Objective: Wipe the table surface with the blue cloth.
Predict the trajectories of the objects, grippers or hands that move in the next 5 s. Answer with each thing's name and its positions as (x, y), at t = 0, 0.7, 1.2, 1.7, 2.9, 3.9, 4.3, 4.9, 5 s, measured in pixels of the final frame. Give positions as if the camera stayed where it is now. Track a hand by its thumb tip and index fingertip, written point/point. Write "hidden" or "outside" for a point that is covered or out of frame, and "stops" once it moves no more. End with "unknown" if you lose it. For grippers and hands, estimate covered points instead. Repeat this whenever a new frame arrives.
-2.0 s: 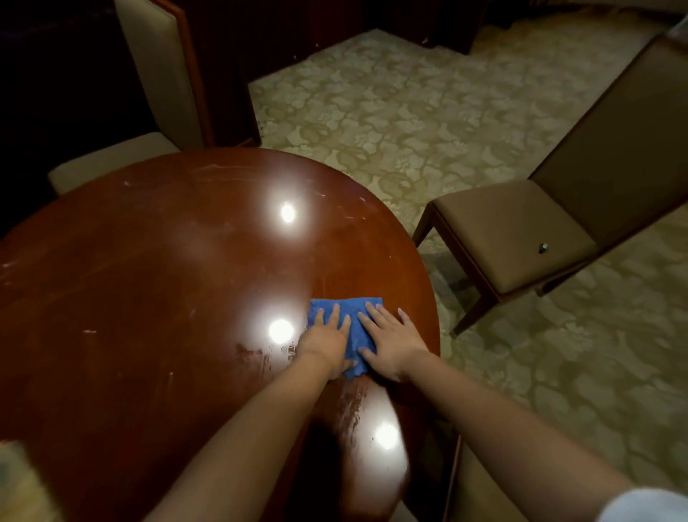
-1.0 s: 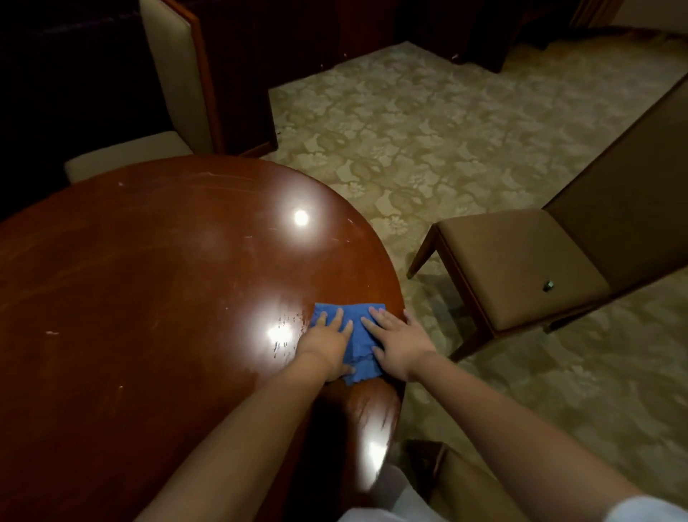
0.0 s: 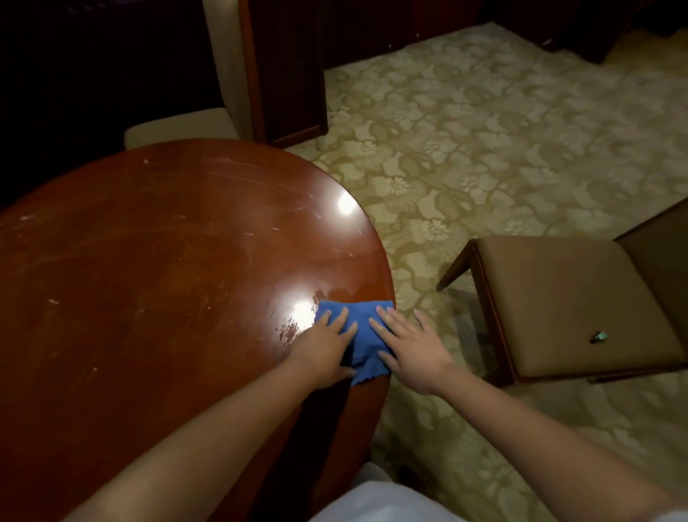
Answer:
blue cloth: (360, 334) (360, 315) (356, 299) (350, 277) (343, 251) (355, 276) (343, 277) (323, 272) (320, 281)
left hand: (357, 368)/(356, 315) (358, 331)/(357, 300) (352, 315)/(348, 286) (342, 288)/(341, 268) (332, 267)/(336, 241) (330, 286)/(348, 262) (328, 301)/(340, 266) (315, 281)/(317, 264) (313, 288)/(314, 276)
right hand: (375, 348)/(370, 314) (379, 314)/(365, 292) (371, 293)/(358, 277) (360, 271)/(351, 259) (354, 242)/(354, 245) (366, 275)/(370, 271) (350, 276)/(349, 251) (331, 272)/(324, 248) (328, 286)/(323, 259)

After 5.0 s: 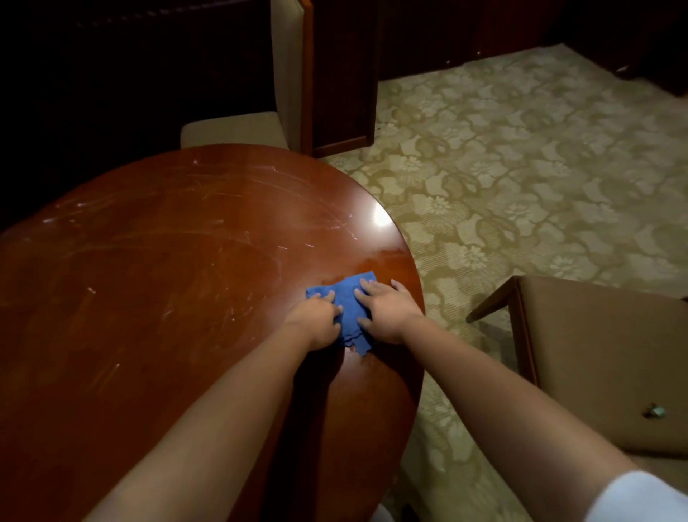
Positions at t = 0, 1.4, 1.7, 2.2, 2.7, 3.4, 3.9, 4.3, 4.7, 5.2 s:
blue cloth: (348, 309) (294, 379) (289, 341) (246, 401) (222, 428) (327, 391) (345, 325) (348, 269) (348, 252) (376, 315)
left hand: (340, 316)/(342, 302) (283, 403)/(290, 359) (271, 352)/(286, 327) (232, 421)/(239, 388) (208, 452)/(217, 404) (307, 399)/(321, 367) (332, 337)/(339, 305) (341, 278)/(342, 255) (342, 259)/(340, 241) (364, 325)/(366, 297)
right hand: (356, 315)/(354, 284) (300, 395)/(298, 348) (294, 353)/(295, 314) (249, 416)/(251, 369) (223, 447)/(230, 395) (324, 409)/(340, 363) (347, 337)/(352, 298) (352, 278)/(352, 247) (355, 260)/(353, 231) (383, 330)/(384, 290)

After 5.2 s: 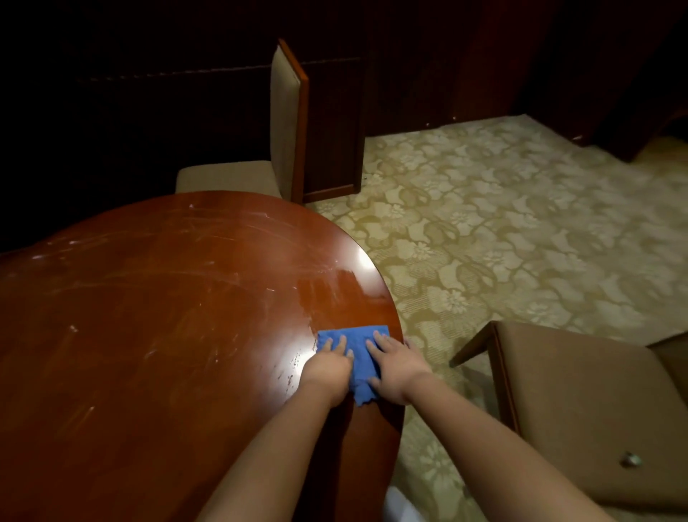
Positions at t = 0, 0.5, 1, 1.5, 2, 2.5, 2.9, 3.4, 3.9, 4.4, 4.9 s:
blue cloth: (358, 358) (360, 303) (338, 258) (334, 265) (330, 260) (340, 267) (350, 276) (358, 289) (352, 285) (349, 287) (346, 283)
left hand: (346, 368)/(349, 340) (353, 313)/(352, 291) (337, 265)/(329, 253) (332, 271)/(324, 262) (328, 267)/(319, 257) (331, 275)/(327, 272) (338, 282)/(337, 282) (349, 291)/(347, 287) (337, 294)/(336, 291) (338, 292)/(339, 292) (346, 292)/(335, 274)
right hand: (365, 374)/(366, 334) (367, 311)/(363, 281) (347, 263)/(336, 242) (343, 266)/(331, 249) (338, 260)/(326, 244) (348, 264)/(344, 254) (358, 271)/(356, 265) (368, 272)/(363, 273) (360, 279)/(359, 278) (363, 285)/(360, 279) (360, 278)/(349, 265)

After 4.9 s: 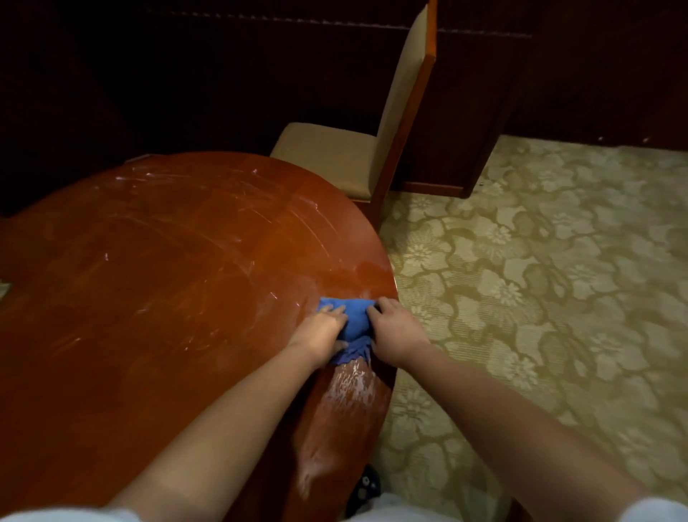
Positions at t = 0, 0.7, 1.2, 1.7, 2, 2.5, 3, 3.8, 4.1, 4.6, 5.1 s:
blue cloth: (354, 326) (354, 330) (305, 374) (286, 341) (295, 302) (298, 323) (301, 331) (231, 383) (198, 439) (195, 447) (239, 433)
left hand: (348, 338)/(349, 309) (350, 346)/(351, 311) (288, 394)/(293, 363) (268, 354)/(275, 333) (279, 316)/(287, 288) (278, 328)/(294, 313) (291, 336)/(296, 326) (215, 406)/(219, 380) (173, 465)/(186, 439) (174, 483)/(198, 429) (233, 436)/(241, 414)
right hand: (371, 329)/(368, 306) (361, 340)/(367, 304) (308, 390)/(316, 346) (286, 351)/(292, 311) (297, 309)/(299, 277) (316, 322)/(306, 305) (310, 332)/(308, 306) (237, 386)/(239, 355) (211, 446)/(211, 406) (208, 454)/(212, 410) (226, 454)/(261, 400)

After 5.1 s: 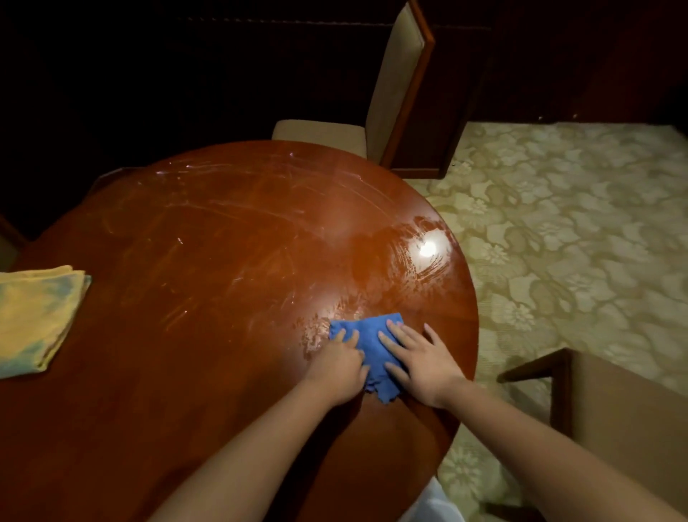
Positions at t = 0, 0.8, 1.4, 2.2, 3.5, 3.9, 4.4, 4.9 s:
blue cloth: (371, 353) (437, 296) (427, 250) (382, 198) (381, 187) (412, 208) (403, 198) (400, 198)
left hand: (368, 356)/(360, 344) (425, 300)/(422, 280) (424, 254)/(410, 237) (381, 202)/(368, 187) (380, 192)/(367, 184) (415, 217)/(396, 205) (402, 201)/(388, 191) (400, 202)/(386, 190)
right hand: (380, 360)/(378, 328) (451, 294)/(440, 271) (439, 244)/(421, 230) (392, 195)/(374, 184) (389, 185)/(370, 174) (425, 205)/(403, 195) (412, 197)/(392, 186) (411, 198)/(393, 185)

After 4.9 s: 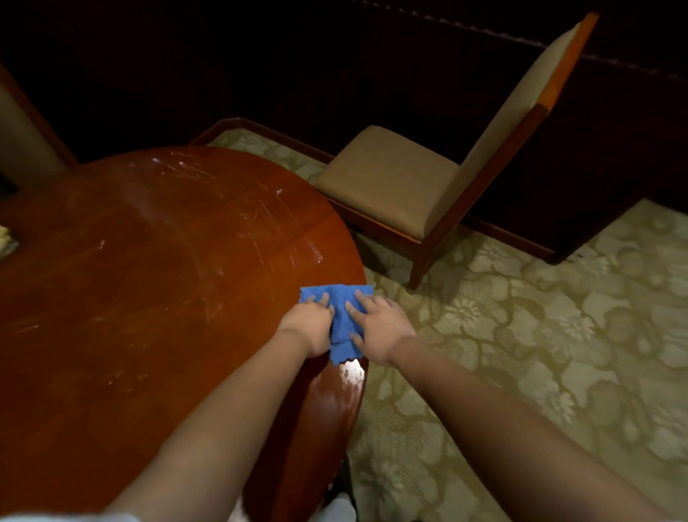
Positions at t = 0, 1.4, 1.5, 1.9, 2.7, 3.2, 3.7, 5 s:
blue cloth: (339, 320) (295, 286) (296, 299) (299, 283) (321, 272) (330, 277) (330, 387) (282, 264)
left hand: (329, 326)/(335, 297) (282, 291)/(291, 269) (280, 300)/(289, 278) (285, 285)/(299, 266) (301, 275)/(315, 254) (316, 287)/(322, 259) (311, 394)/(318, 361) (263, 271)/(268, 249)
right hand: (348, 329)/(346, 296) (299, 292)/(299, 265) (299, 304)/(299, 275) (306, 293)/(304, 264) (333, 274)/(322, 253) (348, 275)/(335, 259) (348, 387)/(335, 360) (294, 262)/(276, 245)

